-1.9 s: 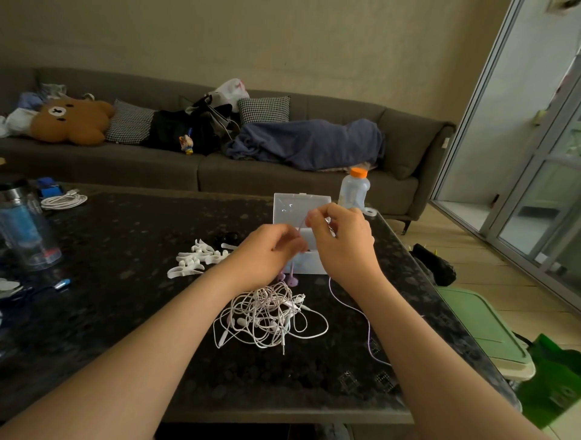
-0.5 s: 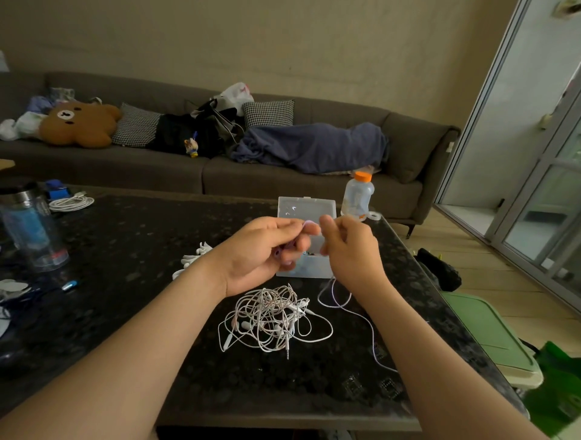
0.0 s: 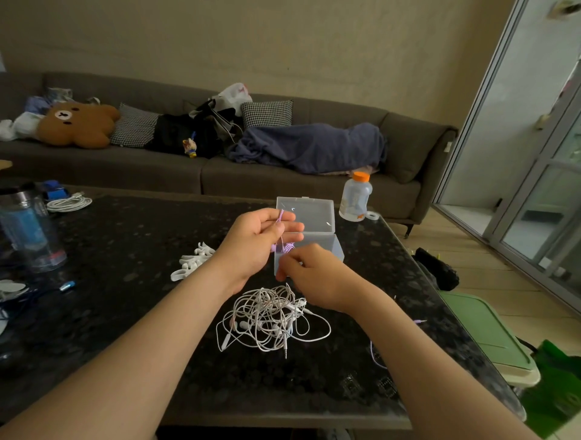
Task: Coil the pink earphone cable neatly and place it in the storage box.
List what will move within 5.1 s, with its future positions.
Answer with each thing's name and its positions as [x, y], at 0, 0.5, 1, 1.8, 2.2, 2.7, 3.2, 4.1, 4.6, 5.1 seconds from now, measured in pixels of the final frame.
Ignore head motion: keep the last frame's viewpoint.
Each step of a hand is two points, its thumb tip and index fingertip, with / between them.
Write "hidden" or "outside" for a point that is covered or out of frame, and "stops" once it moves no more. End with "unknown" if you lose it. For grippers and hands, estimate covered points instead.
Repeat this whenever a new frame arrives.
purple earphone cable: [282, 239] [292, 247] [285, 240] [293, 235] [292, 244] [296, 234] [300, 245] [291, 241] [297, 233] [290, 247]
left hand: [278, 226]/[293, 221] [288, 246]/[308, 257] [282, 226]/[296, 226] [287, 229]/[310, 219] [283, 242]/[301, 245] [288, 231]/[310, 220] [290, 246]/[309, 247] [280, 242]/[302, 241] [291, 232]/[313, 220] [281, 246]/[299, 251]
right hand: [285, 257]/[281, 280] [315, 222]/[313, 237] [289, 257]/[286, 281] [299, 251]/[291, 274] [314, 228]/[309, 240] [303, 250]/[297, 272] [318, 226]/[309, 241] [302, 243]/[292, 259] [309, 242]/[302, 262] [313, 233]/[304, 249]

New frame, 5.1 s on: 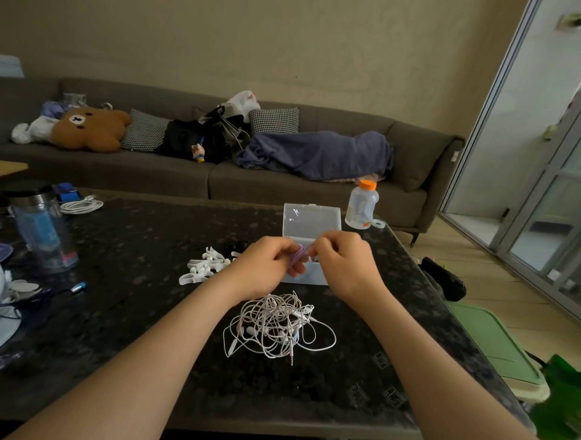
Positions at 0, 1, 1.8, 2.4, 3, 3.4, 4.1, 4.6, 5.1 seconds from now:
purple earphone cable: [299, 254] [293, 236] [287, 233] [225, 226] [220, 237] [226, 237] [242, 227] [266, 226] [283, 236]
black clip: hidden hidden hidden [246, 254] [240, 254] [242, 250] [254, 220] [279, 232] [310, 227]
left hand: [289, 253]/[307, 258] [287, 221]/[300, 237] [277, 207]/[292, 215] [217, 216]/[226, 217] [212, 229]/[219, 230] [217, 228]/[226, 231] [235, 219]/[248, 219] [266, 218]/[275, 219] [280, 228]/[294, 235]
right hand: [322, 241]/[312, 256] [299, 238]/[284, 239] [290, 217]/[287, 228] [276, 245]/[269, 238] [249, 263]/[249, 255] [245, 267]/[251, 255] [252, 229]/[257, 211] [279, 239]/[278, 225] [300, 237]/[305, 234]

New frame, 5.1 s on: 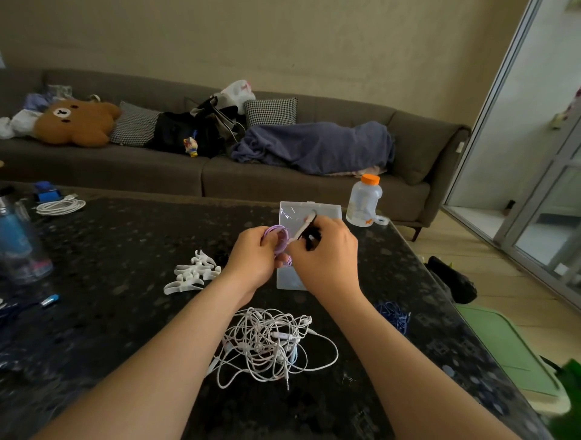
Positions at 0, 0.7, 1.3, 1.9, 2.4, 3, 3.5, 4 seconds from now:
purple earphone cable: [278, 240] [288, 245] [286, 244] [288, 242] [291, 245] [295, 236] [305, 239] [297, 224]
black clip: [309, 231] [317, 230] [315, 228] [300, 247] [296, 234] [306, 233] [299, 232] [282, 215]
left hand: [274, 231]/[290, 238] [283, 236]/[298, 241] [281, 233]/[295, 239] [285, 228]/[303, 237] [282, 221]/[293, 225] [293, 226]/[305, 223] [314, 238]/[316, 225] [301, 217]/[304, 213]
right hand: [297, 242]/[303, 238] [314, 240]/[312, 203] [313, 235]/[316, 203] [291, 244]/[290, 230] [300, 264]/[296, 212] [298, 239]/[316, 217] [301, 254]/[305, 221] [301, 232]/[304, 212]

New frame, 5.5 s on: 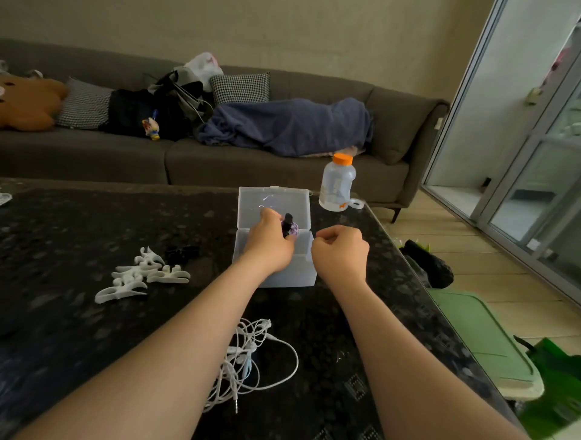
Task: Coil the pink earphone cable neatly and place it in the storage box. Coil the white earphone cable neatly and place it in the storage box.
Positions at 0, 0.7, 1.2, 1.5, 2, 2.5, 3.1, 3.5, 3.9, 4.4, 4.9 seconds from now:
purple earphone cable: [292, 230] [287, 247] [283, 261] stops
black clip: [287, 224] [279, 243] [273, 259] stops
tangled bunch of white and pale pink earphones: [243, 359] [243, 359] [229, 349] [219, 354] [218, 332] [232, 305] [257, 317] [268, 310] [255, 308] [255, 309] [237, 320]
left hand: [296, 232]/[284, 222] [292, 232]/[281, 240] [251, 302]/[246, 314] [232, 344]/[245, 324] [226, 314]/[236, 296] [238, 269]/[178, 308] [255, 296]/[267, 296] [247, 319]/[256, 324] [224, 241]/[240, 263] [202, 216]/[213, 255] [209, 305]/[204, 291]
right hand: [324, 241]/[318, 233] [328, 234]/[320, 236] [279, 320]/[281, 324] [260, 363]/[267, 365] [246, 301]/[265, 310] [308, 221]/[303, 243] [274, 211]/[274, 181] [353, 207]/[363, 198] [241, 242]/[233, 261] [303, 230]/[310, 238] [328, 196]/[306, 199]

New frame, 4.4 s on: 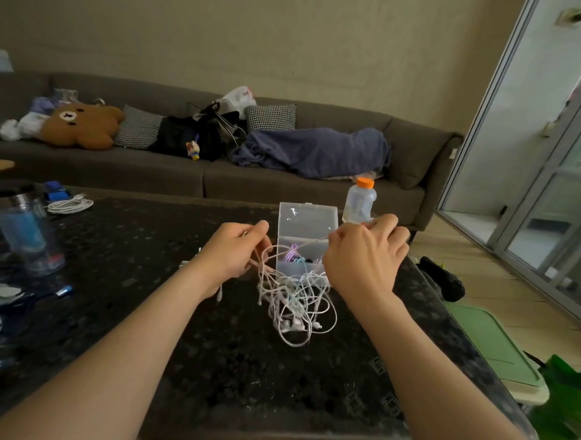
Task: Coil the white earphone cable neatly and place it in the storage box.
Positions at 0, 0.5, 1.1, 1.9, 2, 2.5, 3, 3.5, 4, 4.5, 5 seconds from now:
tangled bunch of white and pale pink earphones: [296, 298] [283, 305] [282, 303] [276, 312] [276, 312] [280, 302] [268, 306] [266, 309] [272, 294] [259, 302] [272, 302]
left hand: [267, 220]/[273, 250] [266, 288]/[262, 277] [284, 267]/[291, 278] [294, 255]/[287, 268] [298, 253]/[286, 262] [281, 271]/[274, 283] [293, 283]/[279, 277] [285, 281]/[285, 275] [273, 265]/[281, 268] [271, 244]/[272, 269] [276, 251]/[277, 263]
right hand: [341, 235]/[344, 241] [362, 209]/[346, 210] [377, 208]/[368, 202] [295, 260]/[287, 257] [301, 264]/[292, 254] [350, 212]/[338, 207] [359, 214]/[350, 207] [292, 266]/[286, 263] [305, 246]/[294, 254] [294, 256]/[286, 256] [298, 247]/[293, 252]

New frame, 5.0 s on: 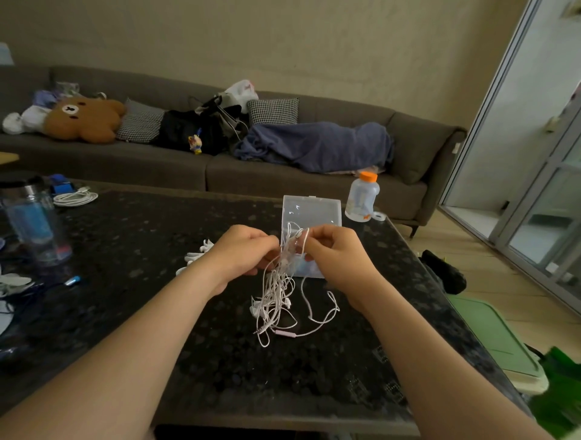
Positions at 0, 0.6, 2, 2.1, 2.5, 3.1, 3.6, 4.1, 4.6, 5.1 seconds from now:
tangled bunch of white and pale pink earphones: [277, 292] [274, 291] [253, 305] [253, 307] [254, 304] [256, 302] [265, 299] [269, 303] [246, 299] [246, 294]
left hand: [281, 242]/[283, 253] [286, 240]/[289, 249] [252, 283]/[240, 288] [250, 286]/[251, 288] [247, 275]/[267, 283] [237, 282]/[259, 285] [307, 237]/[312, 239] [287, 240]/[282, 245] [251, 221]/[271, 226] [249, 216]/[264, 220]
right hand: [304, 238]/[298, 242] [314, 236]/[302, 239] [406, 224]/[394, 215] [393, 222]/[378, 215] [314, 267]/[324, 275] [311, 228]/[310, 240] [312, 228]/[311, 230] [344, 215]/[342, 220] [334, 300]/[344, 280] [276, 347]/[281, 329]

